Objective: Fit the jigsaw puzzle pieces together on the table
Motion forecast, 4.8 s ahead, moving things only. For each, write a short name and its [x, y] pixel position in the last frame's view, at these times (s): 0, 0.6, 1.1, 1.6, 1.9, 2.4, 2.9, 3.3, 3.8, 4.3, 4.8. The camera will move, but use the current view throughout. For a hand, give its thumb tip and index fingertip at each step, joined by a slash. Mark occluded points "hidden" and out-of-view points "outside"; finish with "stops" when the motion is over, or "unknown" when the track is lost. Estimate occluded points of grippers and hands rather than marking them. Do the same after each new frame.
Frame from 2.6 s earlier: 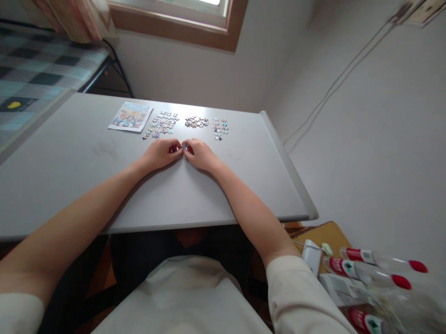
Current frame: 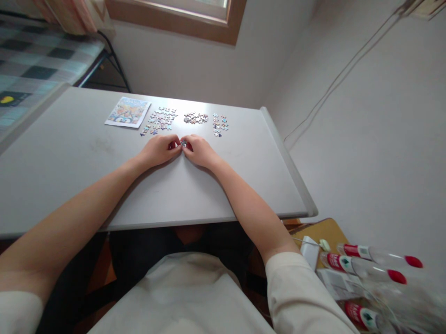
small blue jigsaw piece: [184, 144] [184, 144] [184, 144] [183, 144] [184, 144] [183, 144] [183, 143] [182, 145] [183, 142] [187, 135] [189, 133]
left hand: [181, 149]/[177, 151] [181, 149]/[177, 151] [180, 149]/[177, 151] [180, 149]/[177, 151] [180, 149]/[177, 150] [180, 149]/[177, 150] [181, 149]/[176, 151] [180, 148]/[176, 152] [181, 146]/[178, 150] [180, 138]/[184, 139] [183, 141]/[187, 141]
right hand: [184, 147]/[180, 145] [184, 147]/[180, 145] [184, 147]/[180, 144] [184, 147]/[180, 145] [184, 147]/[181, 145] [184, 147]/[180, 146] [184, 147]/[180, 145] [183, 148]/[179, 145] [184, 144]/[180, 144] [188, 134]/[185, 135] [191, 133]/[187, 132]

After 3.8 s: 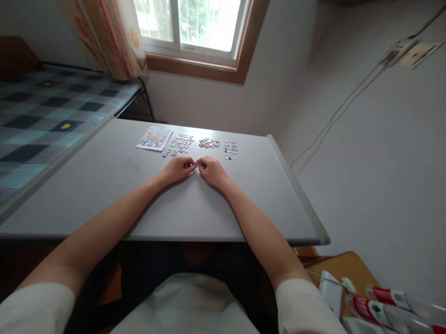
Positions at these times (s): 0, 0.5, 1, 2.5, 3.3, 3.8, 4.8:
small blue jigsaw piece: [198, 164] [202, 159] [204, 157] [210, 153] [238, 158] [235, 157] [233, 156]
left hand: [196, 167]/[192, 170] [196, 161]/[199, 162] [199, 164]/[202, 164] [196, 163]/[200, 157] [196, 165]/[199, 167] stops
right hand: [199, 166]/[195, 165] [203, 158]/[199, 159] [206, 157]/[202, 156] [213, 153]/[211, 152] [241, 161]/[237, 159] [234, 155]/[231, 152] [207, 161]/[207, 161]

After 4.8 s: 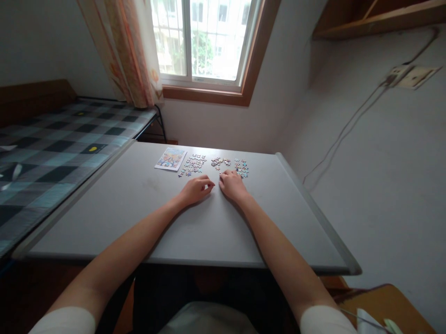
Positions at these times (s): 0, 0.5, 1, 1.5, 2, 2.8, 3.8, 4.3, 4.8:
small pale multicolored jigsaw piece: hidden hidden [220, 181] [210, 181] stops
right hand: [220, 180]/[220, 180] [220, 180]/[218, 181] [218, 183]/[216, 181] [210, 182]/[212, 181] [212, 181]/[212, 180] [214, 183]/[209, 180] [214, 184]/[208, 177] [214, 184]/[208, 182] [214, 184]/[208, 183]

